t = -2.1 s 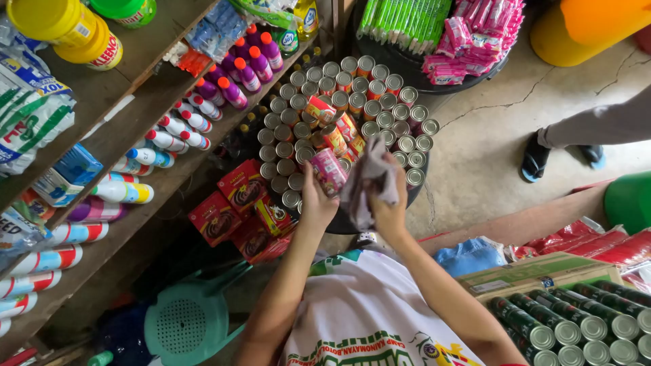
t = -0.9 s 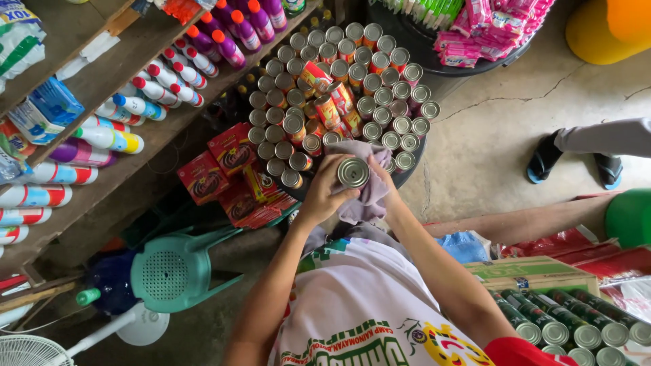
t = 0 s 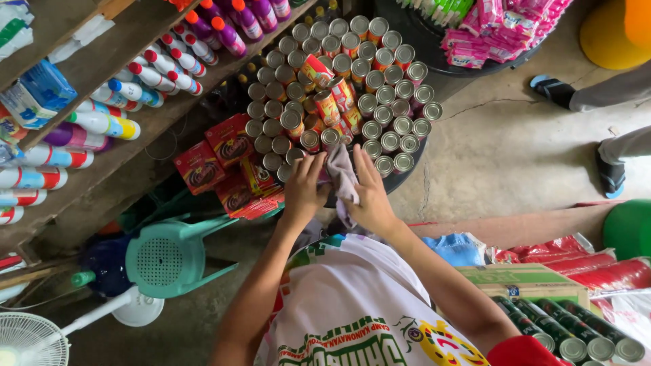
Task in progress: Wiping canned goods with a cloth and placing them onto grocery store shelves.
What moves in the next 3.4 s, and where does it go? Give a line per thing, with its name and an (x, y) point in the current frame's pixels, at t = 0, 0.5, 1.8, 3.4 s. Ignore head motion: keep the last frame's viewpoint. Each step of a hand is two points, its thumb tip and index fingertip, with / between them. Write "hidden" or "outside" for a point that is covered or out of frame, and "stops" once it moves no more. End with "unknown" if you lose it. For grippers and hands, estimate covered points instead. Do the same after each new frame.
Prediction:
lavender cloth: (343, 181) (355, 180) (398, 171) (398, 171)
pink-labeled tin can: (324, 175) (321, 169) (242, 159) hidden
left hand: (327, 185)/(325, 153) (332, 181)/(317, 158) (262, 171)/(224, 149) unknown
right hand: (346, 199)/(341, 178) (356, 170)/(353, 172) (256, 190)/(252, 160) unknown

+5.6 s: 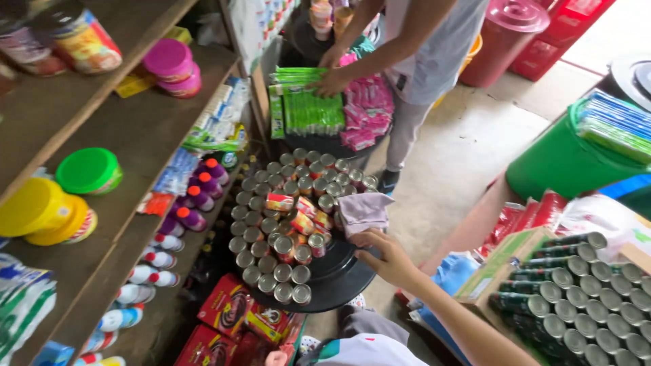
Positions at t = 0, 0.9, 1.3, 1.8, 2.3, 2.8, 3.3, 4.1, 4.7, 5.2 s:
lavender cloth: (363, 212) (348, 212) (348, 209) (372, 201) (385, 206) (340, 223) (328, 240) (336, 234) (339, 232) (335, 225)
pink-labeled tin can: (317, 245) (317, 245) (317, 245) (299, 237) (316, 220) (324, 227) (308, 221) (315, 210) (321, 218) (325, 229)
right hand: (357, 254)/(352, 239) (359, 235)/(352, 214) (352, 227)/(341, 213) (382, 203)/(380, 201) (386, 201)/(380, 197) (339, 238)/(338, 221) (326, 264)/(313, 234) (341, 253)/(327, 229) (340, 242)/(336, 207) (338, 236)/(327, 218)

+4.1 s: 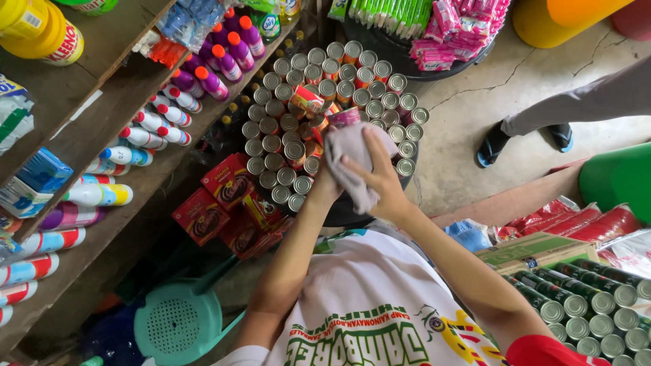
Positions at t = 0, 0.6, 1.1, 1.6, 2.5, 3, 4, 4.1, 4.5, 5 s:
lavender cloth: (356, 163) (362, 162) (359, 152) (362, 177) (360, 163) (367, 169) (357, 180) (355, 183) (354, 181) (371, 173)
pink-labeled tin can: (345, 124) (344, 136) (345, 151) (346, 166) (342, 159) (340, 155) (322, 149) (322, 146) (320, 152) (321, 154)
left hand: (331, 133)/(351, 125) (329, 139)/(359, 135) (366, 176)/(345, 130) (362, 188)/(343, 152) (362, 175)/(349, 144) (319, 142)/(349, 139) (297, 136)/(320, 129) (295, 136)/(318, 129) (294, 138)/(317, 132) (294, 145)/(315, 132)
right hand: (351, 186)/(347, 154) (357, 174)/(371, 131) (356, 167)/(353, 140) (374, 196)/(363, 175) (362, 176)/(350, 150) (360, 174)/(364, 143) (361, 195)/(347, 156) (360, 199)/(344, 162) (355, 194)/(343, 159) (365, 180)/(362, 161)

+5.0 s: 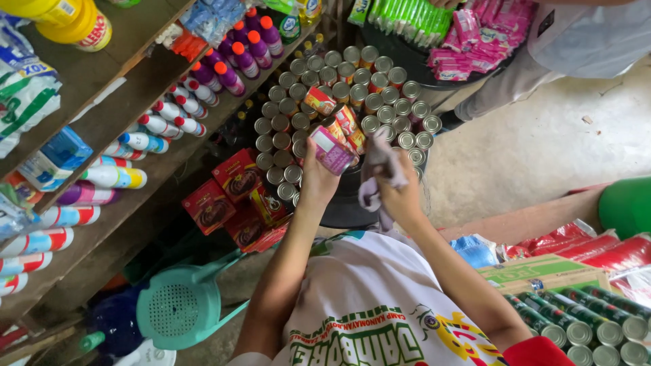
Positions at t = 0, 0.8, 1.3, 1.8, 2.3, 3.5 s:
lavender cloth: (379, 171) (364, 155) (346, 167) (372, 189) (388, 131) (372, 206)
pink-labeled tin can: (332, 150) (345, 155) (332, 173) (347, 169) (338, 154) (261, 142)
left hand: (306, 139)/(328, 128) (342, 157)/(339, 147) (344, 182)/(333, 158) (344, 172)/(340, 167) (317, 158)/(325, 141) (252, 193)/(226, 153)
right hand: (373, 179)/(371, 159) (359, 161)/(360, 134) (349, 184)/(339, 159) (369, 156)/(354, 168) (376, 152)/(380, 122) (289, 159)/(272, 138)

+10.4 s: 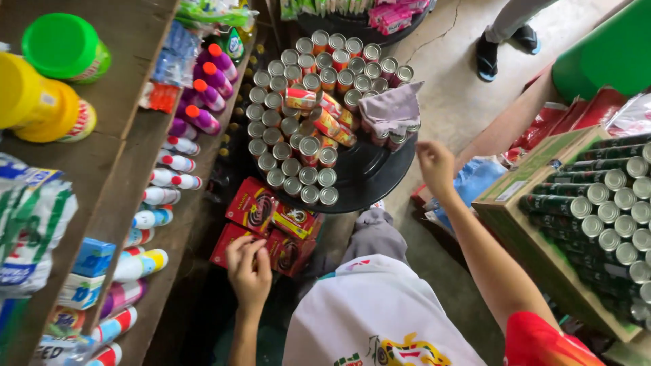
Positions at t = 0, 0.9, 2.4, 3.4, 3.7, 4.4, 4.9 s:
lavender cloth: (392, 109) (383, 118) (390, 129) (391, 137) (388, 141) (374, 136) (376, 134)
left hand: (259, 248)/(260, 241) (366, 125)/(362, 119) (376, 133)/(383, 134) (387, 139)/(388, 131) (376, 123)/(373, 114) (372, 147)/(373, 141) (366, 149)/(366, 142)
right hand: (418, 150)/(416, 146) (412, 96)/(411, 101) (391, 147)/(384, 114) (414, 110)/(388, 119) (413, 115)/(384, 129) (383, 131)/(370, 137) (382, 135)/(375, 138)

